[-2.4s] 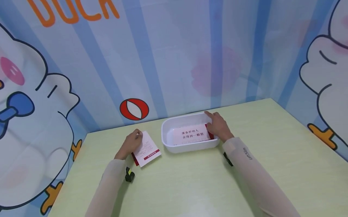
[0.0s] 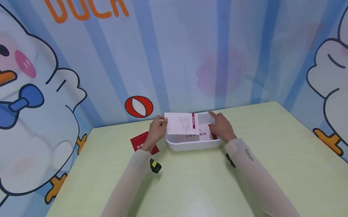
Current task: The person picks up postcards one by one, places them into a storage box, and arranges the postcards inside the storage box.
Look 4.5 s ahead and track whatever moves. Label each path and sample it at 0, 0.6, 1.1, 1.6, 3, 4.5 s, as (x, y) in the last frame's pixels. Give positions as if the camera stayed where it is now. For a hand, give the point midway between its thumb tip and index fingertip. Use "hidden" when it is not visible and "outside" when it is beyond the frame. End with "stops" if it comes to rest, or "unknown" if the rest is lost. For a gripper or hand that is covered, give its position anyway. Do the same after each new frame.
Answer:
white postcard with red stripe: (181, 124) (187, 124) (189, 125) (190, 128) (190, 130) (191, 131)
left hand: (167, 117) (173, 117) (176, 118) (176, 119) (176, 126) (176, 128)

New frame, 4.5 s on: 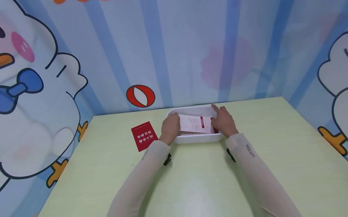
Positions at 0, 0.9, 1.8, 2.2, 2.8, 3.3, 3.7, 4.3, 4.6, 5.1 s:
left hand: (177, 120) (178, 119) (178, 120) (178, 120) (178, 119) (179, 122) (180, 121) (179, 112) (174, 110) (161, 111)

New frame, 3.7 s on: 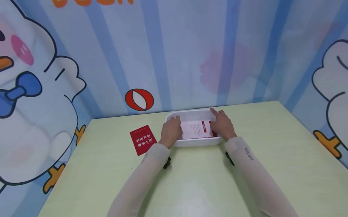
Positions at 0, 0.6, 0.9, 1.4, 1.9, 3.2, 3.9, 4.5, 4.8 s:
left hand: (179, 124) (178, 115) (173, 114) (160, 115) (151, 121) (145, 129) (142, 129) (143, 126) (144, 127)

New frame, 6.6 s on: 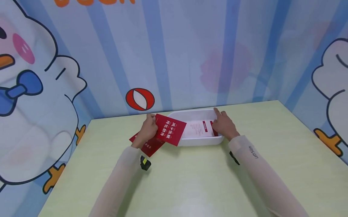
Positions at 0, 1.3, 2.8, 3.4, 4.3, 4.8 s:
red postcard with large characters: (170, 130) (186, 124) (193, 124) (193, 125) (193, 126) (195, 128)
left hand: (158, 117) (170, 114) (178, 116) (178, 117) stops

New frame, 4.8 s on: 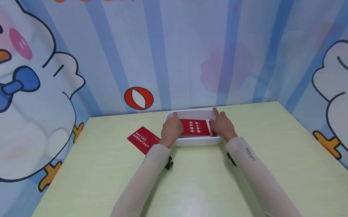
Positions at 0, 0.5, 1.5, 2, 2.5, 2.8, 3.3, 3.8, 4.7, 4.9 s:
left hand: (178, 118) (179, 120) (179, 121) (179, 120) (172, 113) (163, 114) (158, 118) (152, 120) (145, 128) (144, 130)

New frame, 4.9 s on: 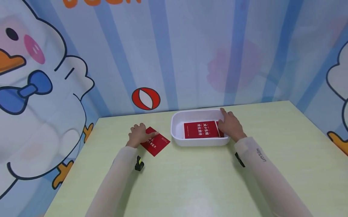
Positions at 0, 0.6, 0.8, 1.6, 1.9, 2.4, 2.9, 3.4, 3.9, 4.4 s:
red postcard with small text: (153, 142) (153, 141) (153, 141) (155, 140) (153, 140) (154, 138) (159, 130) (168, 127) (172, 126) (177, 122)
left hand: (152, 130) (151, 131) (151, 131) (149, 125) (149, 124) (151, 121) (153, 115) (159, 115) (161, 115) (164, 112)

